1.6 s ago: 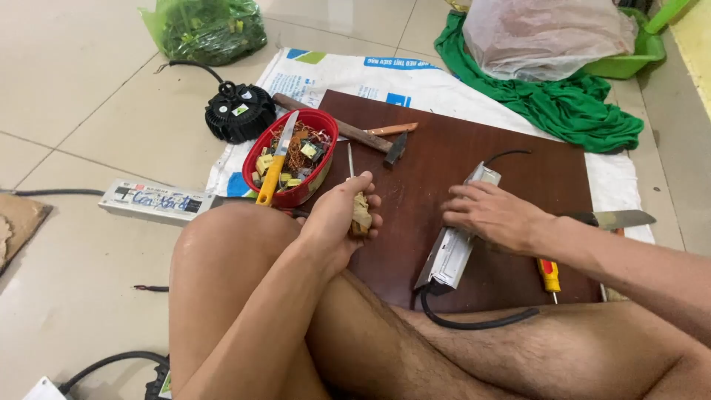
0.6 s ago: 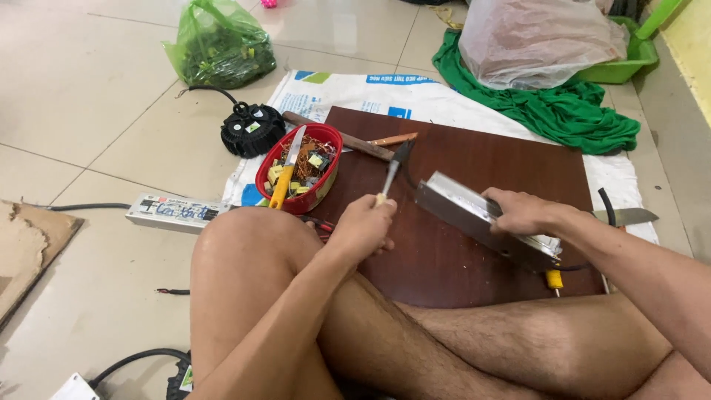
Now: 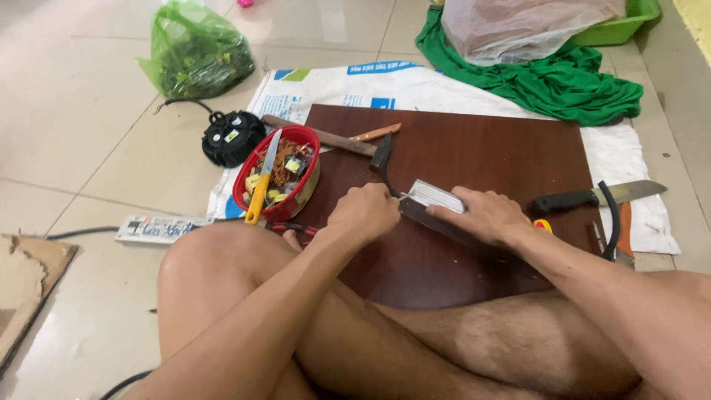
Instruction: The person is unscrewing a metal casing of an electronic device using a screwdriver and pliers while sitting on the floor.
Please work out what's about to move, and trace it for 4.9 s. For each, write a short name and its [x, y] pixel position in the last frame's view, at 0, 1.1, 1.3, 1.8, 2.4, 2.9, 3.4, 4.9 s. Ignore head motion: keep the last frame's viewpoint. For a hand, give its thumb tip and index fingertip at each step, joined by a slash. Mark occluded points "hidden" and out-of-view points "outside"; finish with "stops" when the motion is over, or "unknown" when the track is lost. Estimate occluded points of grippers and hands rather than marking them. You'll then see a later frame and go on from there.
silver metal power supply with black cables: [467, 226] [463, 231] [462, 225] [464, 220] [463, 218] [462, 217] [467, 217] [482, 224]
screwdriver with tan wrapped handle: [378, 210] [391, 221] [401, 217] [401, 208] [396, 204] [404, 206] [403, 200] [367, 198]
left hand: [389, 201]/[387, 207] [404, 227]/[398, 230] [413, 217]/[410, 218] [406, 213]/[409, 213] [407, 207]/[407, 210] [411, 203]/[413, 204] [412, 203]/[402, 210] [366, 197]/[377, 205]
right hand: [432, 207]/[453, 212] [441, 241]/[454, 217] [446, 233]/[459, 214] [448, 227]/[462, 211] [442, 225]/[461, 209] [444, 224]/[462, 209] [445, 219]/[461, 206] [444, 213]/[453, 200]

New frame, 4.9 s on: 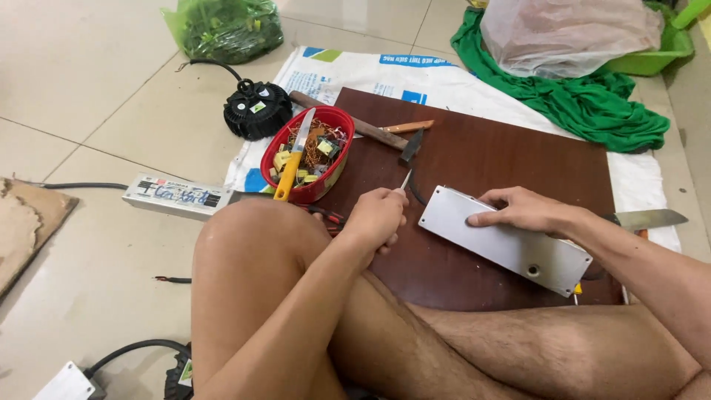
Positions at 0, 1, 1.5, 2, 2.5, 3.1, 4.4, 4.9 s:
silver metal power supply with black cables: [504, 240] [495, 244] [507, 243] [490, 237] [488, 243] [503, 205] [500, 239] [491, 248]
screwdriver with tan wrapped handle: [397, 198] [402, 218] [410, 209] [423, 212] [416, 213] [372, 177] [410, 213] [423, 212]
left hand: [397, 196]/[404, 206] [410, 220]/[400, 218] [416, 211]/[408, 213] [429, 213]/[422, 212] [426, 214]/[424, 217] [377, 175]/[377, 174] [410, 218]/[413, 216] [434, 211]/[434, 209]
right hand: [469, 224]/[475, 212] [461, 247]/[479, 213] [481, 225]/[488, 224] [474, 251]/[490, 229] [471, 253]/[488, 238] [493, 215]/[469, 205] [507, 263]/[517, 232] [470, 248]/[486, 228]

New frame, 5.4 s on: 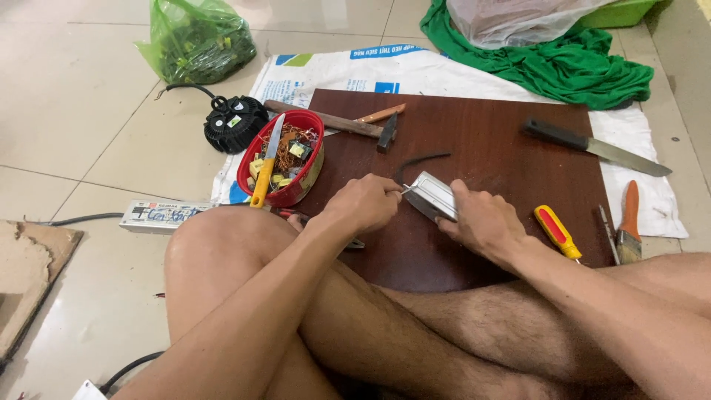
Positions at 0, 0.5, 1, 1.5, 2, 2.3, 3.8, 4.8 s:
silver metal power supply with black cables: [461, 217] [457, 216] [456, 206] [471, 208] [478, 217] [481, 218] [450, 190] [471, 205]
screwdriver with tan wrapped handle: [389, 197] [391, 203] [379, 190] [374, 206] [380, 210] [381, 205] [393, 207] [403, 179]
left hand: [391, 195]/[400, 194] [400, 204]/[392, 208] [381, 189]/[382, 188] [375, 215]/[377, 204] [379, 210]/[390, 203] [390, 208]/[404, 204] [388, 214]/[398, 203] [414, 178]/[421, 176]
right hand: [443, 224]/[459, 205] [437, 223]/[459, 207] [437, 210]/[456, 193] [449, 217]/[450, 194] [440, 225]/[452, 204] [439, 226]/[457, 206] [433, 202]/[462, 188] [441, 205]/[468, 193]

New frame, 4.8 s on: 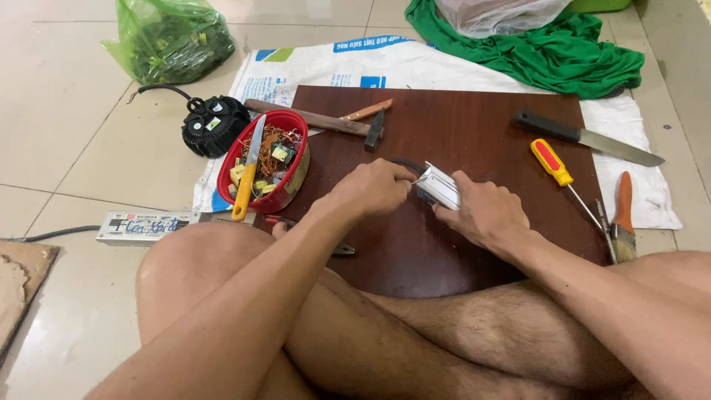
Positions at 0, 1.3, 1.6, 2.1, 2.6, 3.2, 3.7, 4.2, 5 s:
silver metal power supply with black cables: [467, 209] [468, 200] [469, 200] [469, 199] [471, 201] [478, 204] [470, 198] stops
screwdriver with tan wrapped handle: [394, 186] [399, 185] [401, 173] [409, 159] [427, 187] [426, 184] [415, 184] [428, 182] [419, 177]
left hand: [405, 185]/[413, 181] [410, 177]/[415, 170] [411, 177]/[417, 173] [418, 162]/[417, 166] [431, 184]/[432, 178] [435, 183]/[436, 181] [419, 185]/[420, 183] [425, 168]/[443, 184] [428, 169]/[418, 181]
right hand: [435, 210]/[463, 196] [440, 202]/[467, 193] [441, 203]/[469, 193] [442, 198]/[468, 188] [452, 205]/[472, 186] [453, 204]/[478, 191] [450, 200]/[474, 190] stops

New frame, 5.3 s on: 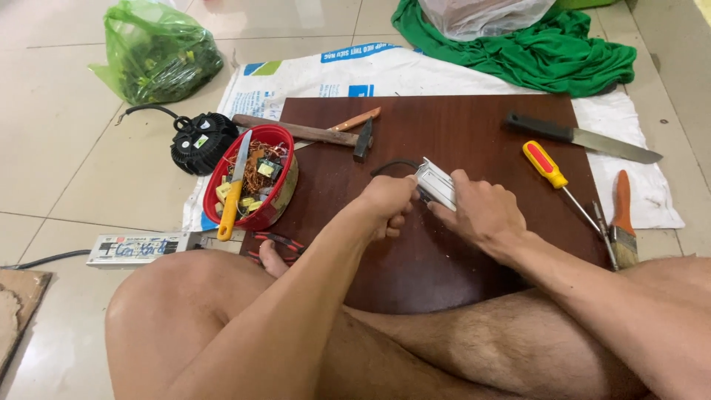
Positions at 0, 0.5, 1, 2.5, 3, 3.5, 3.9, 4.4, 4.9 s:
silver metal power supply with black cables: [461, 204] [460, 204] [453, 203] [489, 241] [490, 239] stops
screwdriver with tan wrapped handle: [404, 188] [401, 186] [406, 182] [390, 237] [392, 241] [386, 234] [388, 233] [389, 232] [392, 226]
left hand: [409, 177]/[414, 198] [413, 176]/[398, 190] [398, 169]/[414, 181] [385, 247]/[378, 243] [399, 231]/[395, 246] [393, 238]/[386, 237] [400, 238]/[392, 245] [400, 240]/[389, 233] [393, 234]/[383, 236]
right hand: [436, 207]/[463, 195] [438, 210]/[462, 197] [431, 209]/[455, 195] [424, 246]/[445, 228] [429, 241]/[446, 225] [422, 245]/[446, 224] [428, 240]/[448, 221] stops

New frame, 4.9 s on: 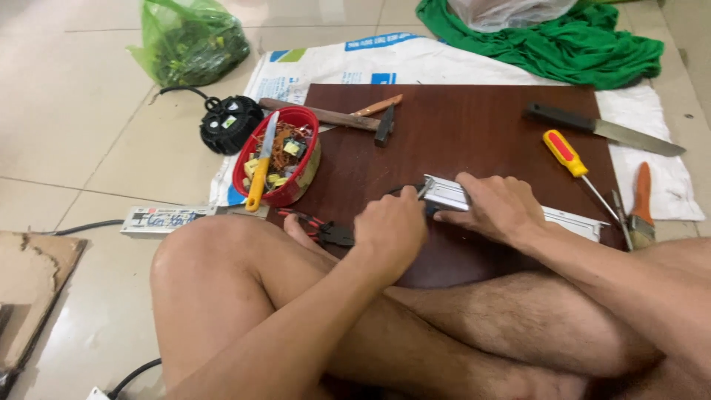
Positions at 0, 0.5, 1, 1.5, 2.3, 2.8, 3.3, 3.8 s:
screwdriver with tan wrapped handle: [414, 201] [416, 208] [413, 197] [417, 194] [418, 197] [418, 192] [415, 195] [419, 186]
left hand: [416, 208]/[405, 211] [432, 213]/[417, 213] [415, 203]/[410, 204] [439, 202]/[420, 206] [422, 207]/[415, 203] [432, 192]/[419, 200] [415, 194]/[411, 196] [431, 184]/[421, 197]
right hand: [446, 216]/[469, 199] [446, 213]/[470, 196] [448, 210]/[470, 194] [456, 205]/[469, 190] [456, 207]/[473, 188] [453, 202]/[472, 189] [449, 203]/[472, 188] [445, 200]/[471, 184]

